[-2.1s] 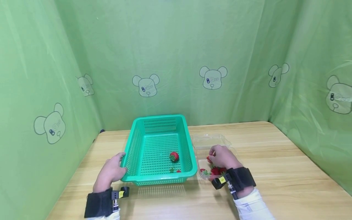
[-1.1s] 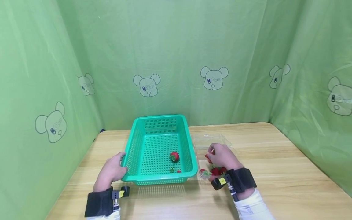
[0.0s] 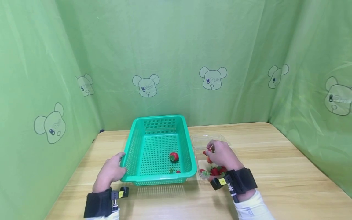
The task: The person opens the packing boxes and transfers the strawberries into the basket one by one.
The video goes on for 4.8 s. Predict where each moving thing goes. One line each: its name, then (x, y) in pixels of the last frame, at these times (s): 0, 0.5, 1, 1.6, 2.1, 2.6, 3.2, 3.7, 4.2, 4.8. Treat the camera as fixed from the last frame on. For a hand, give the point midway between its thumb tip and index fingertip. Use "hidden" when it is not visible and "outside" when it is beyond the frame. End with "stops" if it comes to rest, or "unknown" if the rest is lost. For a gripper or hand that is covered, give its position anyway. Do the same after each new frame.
red strawberry: (209, 151) (208, 150) (207, 150) (204, 149) (201, 148) (197, 149) (192, 151) (189, 152) (186, 155) (184, 156)
right hand: (214, 150) (213, 149) (212, 149) (210, 149) (207, 148) (203, 150) (198, 151) (196, 153) (192, 155) (189, 157)

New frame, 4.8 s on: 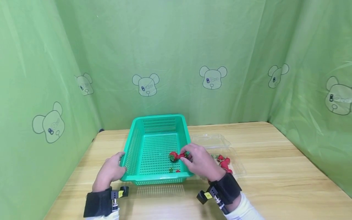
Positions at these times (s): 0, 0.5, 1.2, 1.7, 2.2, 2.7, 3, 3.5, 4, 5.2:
red strawberry: (184, 156) (182, 156) (163, 160) stops
right hand: (189, 157) (187, 158) (191, 154) (197, 149) (207, 149) (210, 155) (209, 161) (209, 166) (208, 168) (212, 170)

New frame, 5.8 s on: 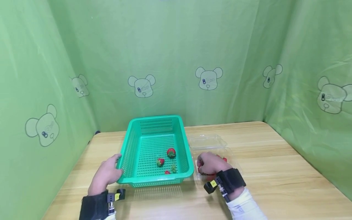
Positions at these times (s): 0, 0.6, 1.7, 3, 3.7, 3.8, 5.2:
red strawberry: (201, 169) (203, 164) (202, 160) (202, 155) (200, 152) (199, 151) (185, 152)
right hand: (208, 169) (210, 163) (208, 159) (207, 154) (205, 152) (205, 152) (190, 152)

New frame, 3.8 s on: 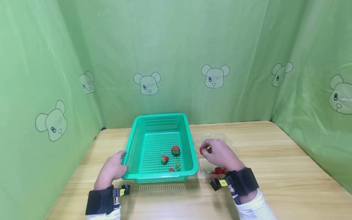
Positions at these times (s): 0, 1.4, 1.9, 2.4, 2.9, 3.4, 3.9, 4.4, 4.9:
red strawberry: (203, 150) (190, 150) (187, 150) (142, 173) stops
right hand: (209, 151) (194, 151) (191, 150) (191, 150) (205, 142) (212, 145) (215, 153) (214, 158) (213, 162)

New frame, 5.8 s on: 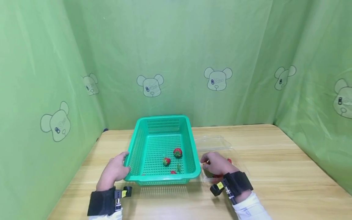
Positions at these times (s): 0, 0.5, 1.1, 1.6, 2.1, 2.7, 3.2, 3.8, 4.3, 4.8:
red strawberry: (207, 163) (207, 158) (207, 154) (207, 151) (207, 148) (204, 149) (199, 148) (195, 150) (191, 153) (181, 171)
right hand: (210, 164) (211, 159) (212, 154) (212, 152) (210, 150) (207, 149) (202, 149) (198, 150) (194, 153) (195, 152)

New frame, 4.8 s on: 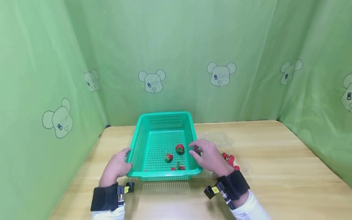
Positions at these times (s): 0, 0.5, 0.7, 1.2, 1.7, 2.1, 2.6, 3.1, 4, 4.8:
red strawberry: (218, 172) (218, 172) (218, 172) (218, 172) (218, 172) (218, 172) (210, 171) (209, 167) (210, 159) (212, 151)
right hand: (197, 149) (207, 147) (210, 148) (219, 164) (221, 172) (220, 172) (216, 173) (212, 166) (213, 159) (214, 153)

